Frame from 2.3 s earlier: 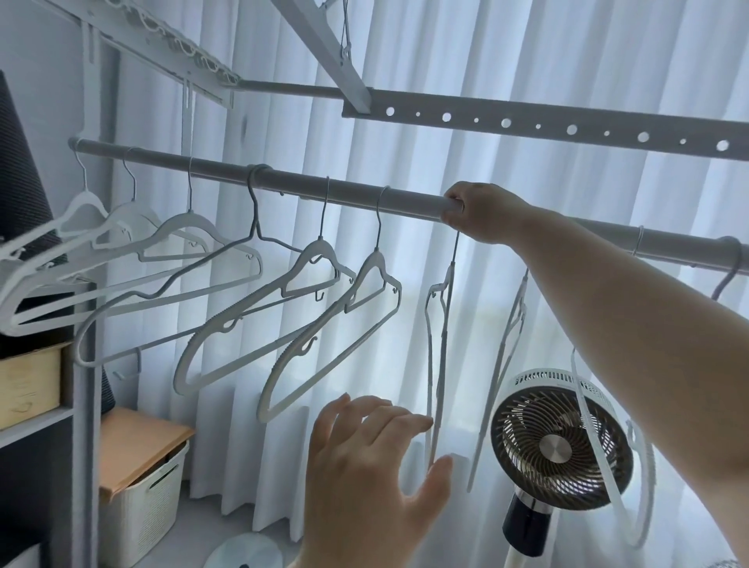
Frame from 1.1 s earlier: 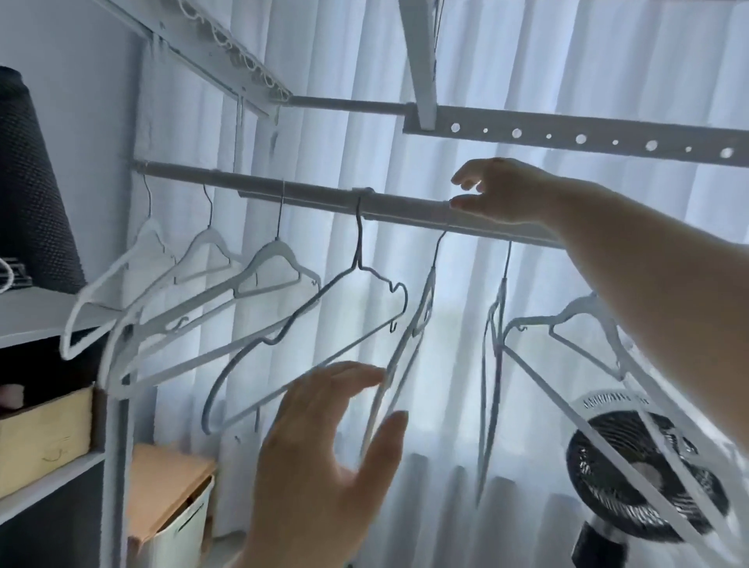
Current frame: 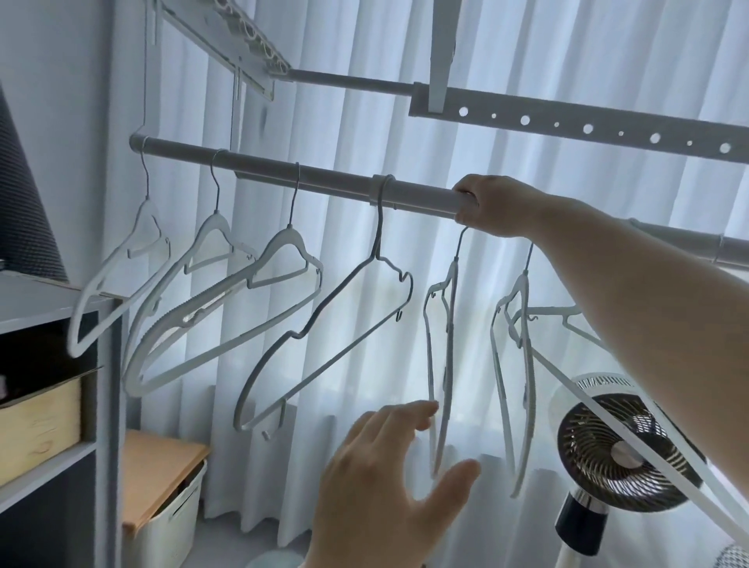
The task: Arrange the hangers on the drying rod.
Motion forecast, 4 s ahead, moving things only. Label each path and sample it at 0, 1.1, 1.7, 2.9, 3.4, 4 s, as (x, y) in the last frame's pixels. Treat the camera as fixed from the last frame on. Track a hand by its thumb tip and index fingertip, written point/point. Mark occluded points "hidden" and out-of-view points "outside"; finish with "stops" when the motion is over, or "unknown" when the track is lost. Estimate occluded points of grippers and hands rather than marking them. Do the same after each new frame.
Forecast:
white plastic hanger: (234, 310) (234, 310) (234, 310) (234, 310) (251, 308) (236, 301)
dark gray wire hanger: (328, 334) (347, 314) (359, 309) (342, 344) stops
left hand: (481, 447)/(449, 405) (316, 400)/(320, 366) (351, 420)/(346, 370) (161, 374)/(130, 329) (148, 375)/(123, 366) (148, 361)/(102, 385)
right hand: (457, 210)/(452, 197) (375, 192)/(382, 175) (375, 195)/(381, 170) (310, 159)/(306, 138) (268, 167)/(273, 162) (286, 184)/(287, 162)

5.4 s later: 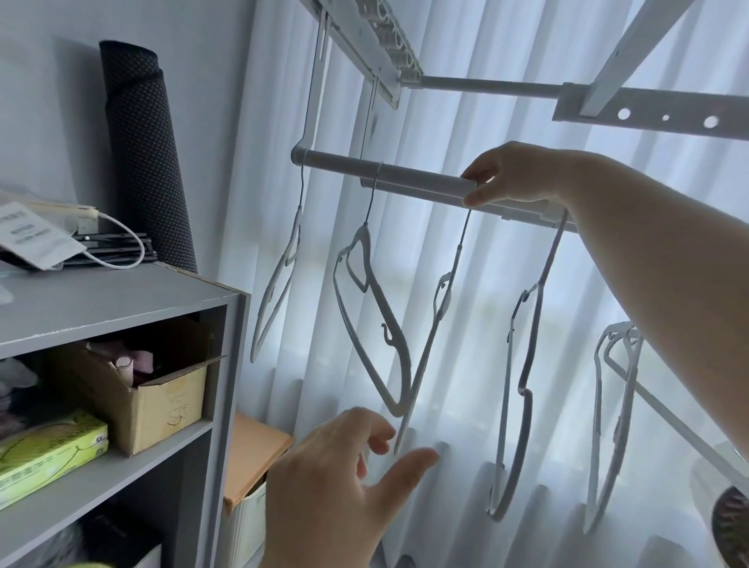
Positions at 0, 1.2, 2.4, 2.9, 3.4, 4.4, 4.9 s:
white plastic hanger: (279, 281) (279, 281) (279, 281) (270, 257) (264, 261) (223, 256) (221, 245)
white plastic hanger: (372, 316) (358, 281) (346, 305) stops
white plastic hanger: (431, 334) (454, 350) stops
left hand: (440, 437)/(395, 438) (379, 324)/(371, 259) (302, 290)/(285, 249) (248, 293)/(254, 264) (210, 287)/(237, 275) (190, 287)/(214, 259) (196, 264)/(214, 238)
right hand: (459, 201)/(456, 183) (365, 180)/(380, 174) (351, 172)/(361, 143) (301, 166)/(316, 150) (302, 160)/(317, 155) (294, 160)/(318, 141) (422, 159)/(427, 153)

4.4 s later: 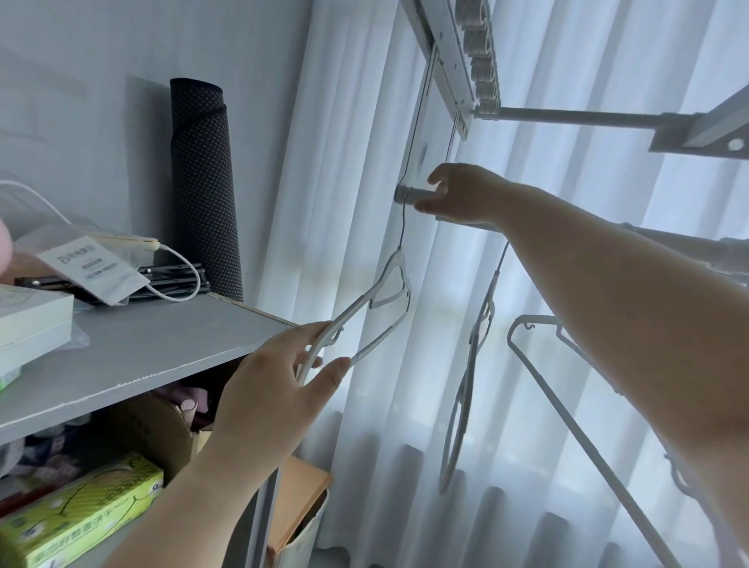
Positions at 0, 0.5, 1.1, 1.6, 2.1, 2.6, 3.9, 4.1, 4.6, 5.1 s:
white plastic hanger: (365, 314) (415, 318) (573, 379) (573, 379) (573, 379) (573, 379) (573, 379) (560, 372) (513, 357) (472, 344)
white plastic hanger: (597, 422) (597, 422) (590, 394) (613, 398) (616, 391) (631, 401) (703, 453) stops
left hand: (353, 360)/(348, 315) (413, 349)/(400, 307) outside outside/(711, 460) (740, 545)/(729, 471) (718, 532)/(729, 480) (453, 358)/(410, 321) (418, 365)/(402, 329) (351, 347)/(354, 329) (328, 332)/(328, 328)
right hand: (409, 199)/(425, 178) (564, 200)/(559, 192) (626, 234)/(613, 231) (625, 237)/(611, 233) (620, 235)/(608, 232) (627, 235)/(615, 234) (618, 244)/(608, 226) (620, 244)/(610, 228) (626, 243)/(616, 230) (623, 244)/(616, 237)

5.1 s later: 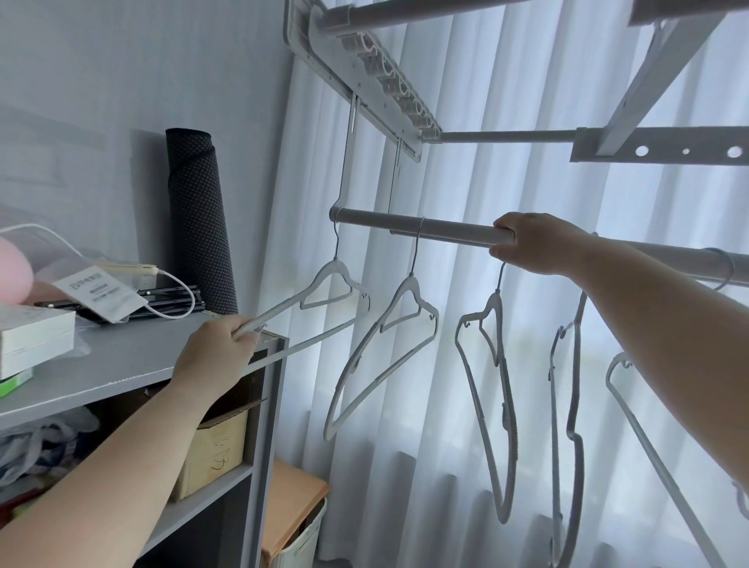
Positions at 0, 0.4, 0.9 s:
left hand: (254, 325)/(260, 324) (254, 320)/(251, 318) (253, 307)/(228, 278)

